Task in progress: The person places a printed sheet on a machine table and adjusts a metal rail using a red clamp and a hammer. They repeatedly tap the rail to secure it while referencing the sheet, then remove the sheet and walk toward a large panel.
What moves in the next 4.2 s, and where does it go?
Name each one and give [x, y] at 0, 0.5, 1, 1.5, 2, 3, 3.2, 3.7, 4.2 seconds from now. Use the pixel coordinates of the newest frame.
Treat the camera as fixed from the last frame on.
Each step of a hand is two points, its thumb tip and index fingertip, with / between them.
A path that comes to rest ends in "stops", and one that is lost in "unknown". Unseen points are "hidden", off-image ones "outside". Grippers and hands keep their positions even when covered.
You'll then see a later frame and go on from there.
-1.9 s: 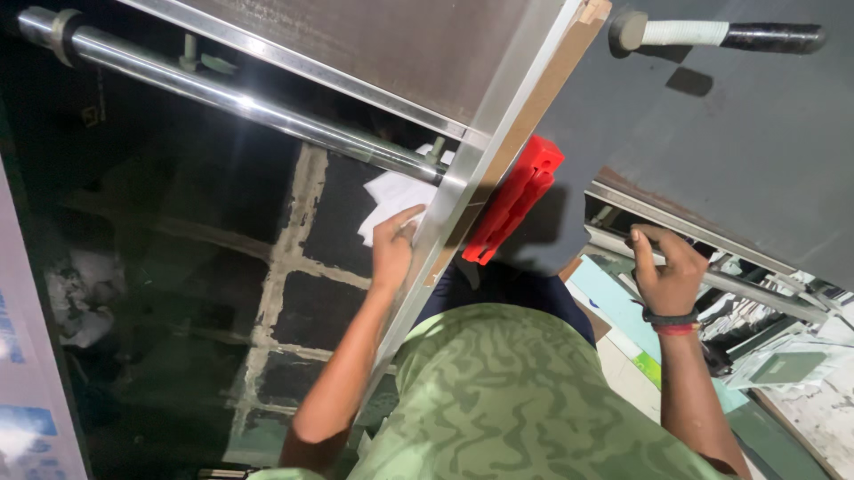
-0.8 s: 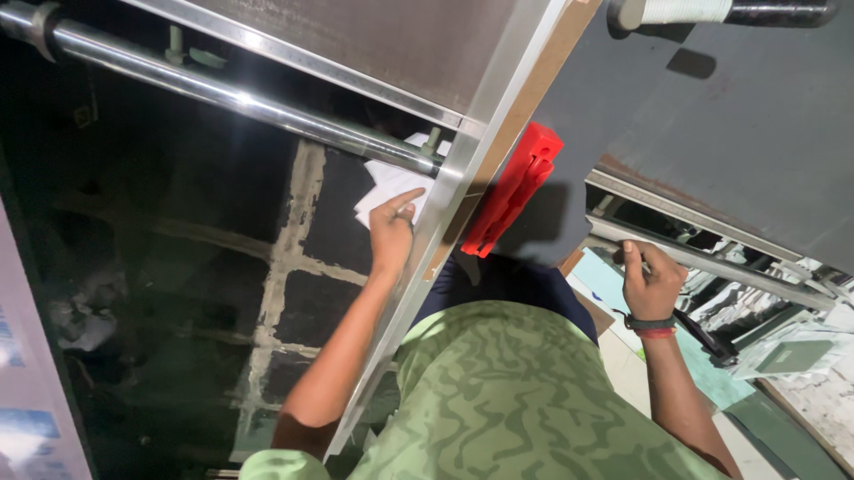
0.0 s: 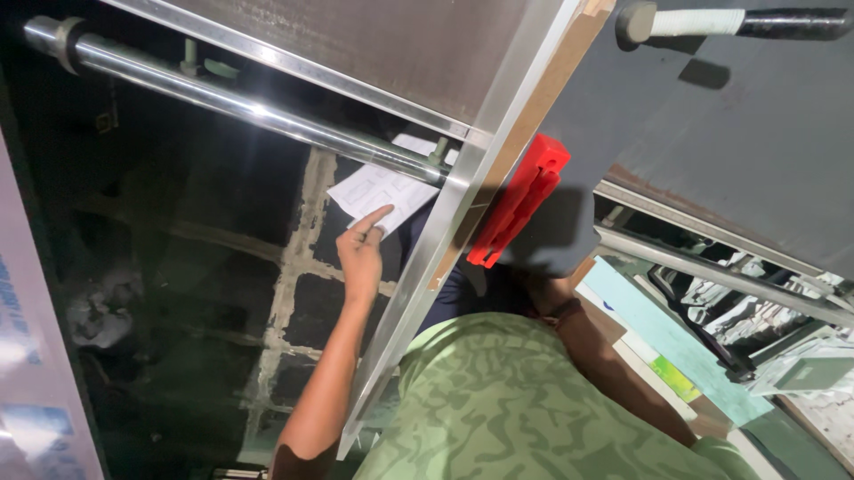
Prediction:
white printed paper sheets: [384, 191] [383, 191] [386, 195] [378, 259] [411, 301] [378, 272] [350, 268] [318, 271] [336, 275]
left hand: [380, 230]/[390, 208] [374, 233]/[387, 210] [381, 233]/[391, 213] [370, 261]/[377, 269] [362, 283]/[372, 294] [369, 277]/[374, 272] [359, 279]/[358, 271] [339, 296]/[333, 275] [344, 288]/[338, 272]
right hand: [541, 237]/[540, 214] [541, 240]/[544, 221] [520, 239]/[504, 233] [517, 178]/[503, 174] [527, 181]/[515, 179] [528, 160]/[516, 167] [545, 200]/[534, 208] [555, 271]/[551, 274] [548, 278]/[542, 284]

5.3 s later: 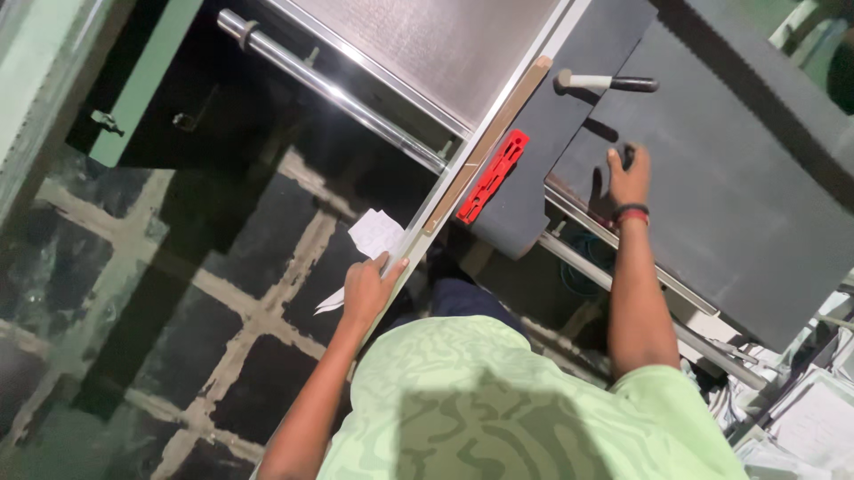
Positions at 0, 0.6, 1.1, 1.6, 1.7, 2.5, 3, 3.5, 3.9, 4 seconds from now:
left hand: [404, 262]/[385, 255] [409, 277]/[389, 257] [403, 288]/[386, 263] [399, 290]/[384, 264] [400, 289]/[384, 263] [398, 288]/[384, 262] [399, 286]/[385, 259] [402, 282]/[387, 256] [400, 294]/[384, 264] [398, 301]/[382, 268]
right hand: [609, 144]/[628, 134] [606, 149]/[630, 127] [606, 158]/[633, 145] [601, 152]/[628, 140] [600, 156]/[626, 143] [598, 151]/[621, 141] [530, 285]/[515, 287] [494, 263]/[507, 245] [488, 291]/[496, 274] [486, 299]/[492, 282]

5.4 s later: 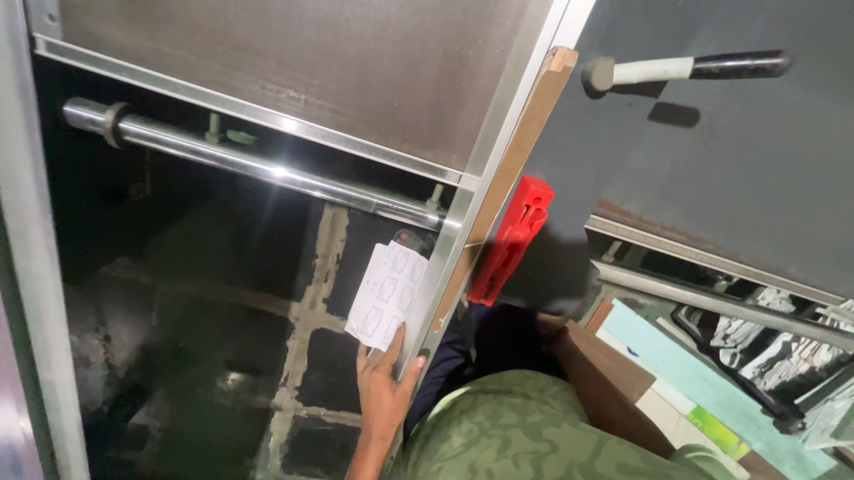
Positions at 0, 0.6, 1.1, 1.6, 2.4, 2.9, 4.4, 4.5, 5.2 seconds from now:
white printed paper sheets: [387, 296] [305, 339] [421, 476] [521, 338] [350, 450] [318, 474] outside outside outside
large pink acrylic panel: [13, 420] [13, 420] [13, 420] [13, 420] [13, 420] [13, 420] outside outside outside
left hand: [422, 357]/[400, 325] [308, 382]/[308, 366] outside outside outside outside outside outside outside
right hand: [523, 295]/[524, 274] [565, 271]/[560, 259] [501, 458]/[482, 404] [540, 341]/[533, 320] [349, 458]/[343, 439] [310, 479]/[286, 467] outside outside outside

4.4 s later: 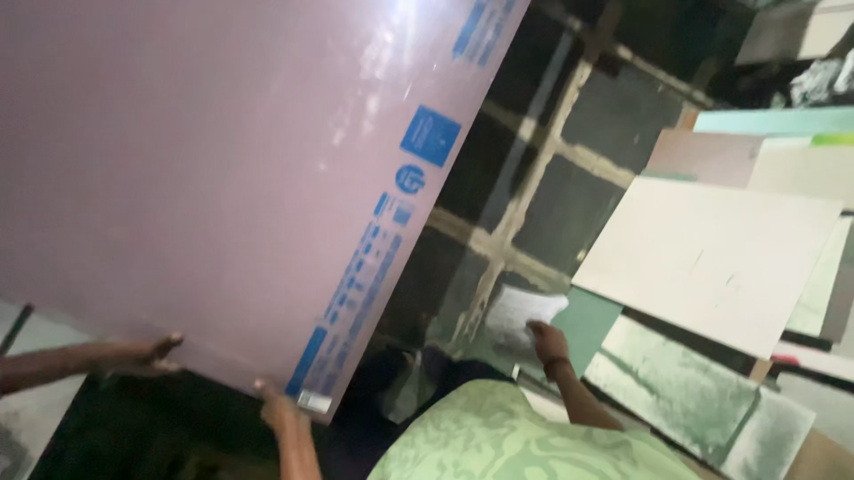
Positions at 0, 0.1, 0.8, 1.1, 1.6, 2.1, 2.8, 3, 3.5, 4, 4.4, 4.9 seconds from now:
white printed paper sheets: [523, 315] [503, 314] [456, 386] [471, 426] [485, 418] [494, 399] [506, 343] [523, 297] [409, 209] [411, 155] [447, 89] [482, 14]
large pink acrylic panel: [227, 173] [229, 166] [211, 144] [206, 133] [213, 135] [215, 139] [247, 93] [261, 83] [298, 35] outside outside outside
left hand: [257, 380]/[279, 386] [264, 375]/[286, 376] [330, 357]/[336, 356] [323, 357]/[328, 357] [335, 356]/[336, 354] [339, 356]/[346, 353] [349, 324]/[359, 322] [353, 304]/[366, 302] [385, 228]/[404, 227] [422, 171]/[433, 181] [457, 149]/[455, 156] [482, 55]/[491, 64]
right hand: [526, 324]/[523, 319] [515, 321]/[508, 317] [469, 406]/[465, 395] [478, 444]/[475, 430] [488, 439]/[486, 426] [498, 416]/[501, 403] [490, 386]/[490, 364] [499, 350]/[499, 326] [477, 241]/[475, 219] [446, 175]/[448, 157] [474, 116]/[480, 95] [505, 45]/[511, 22]

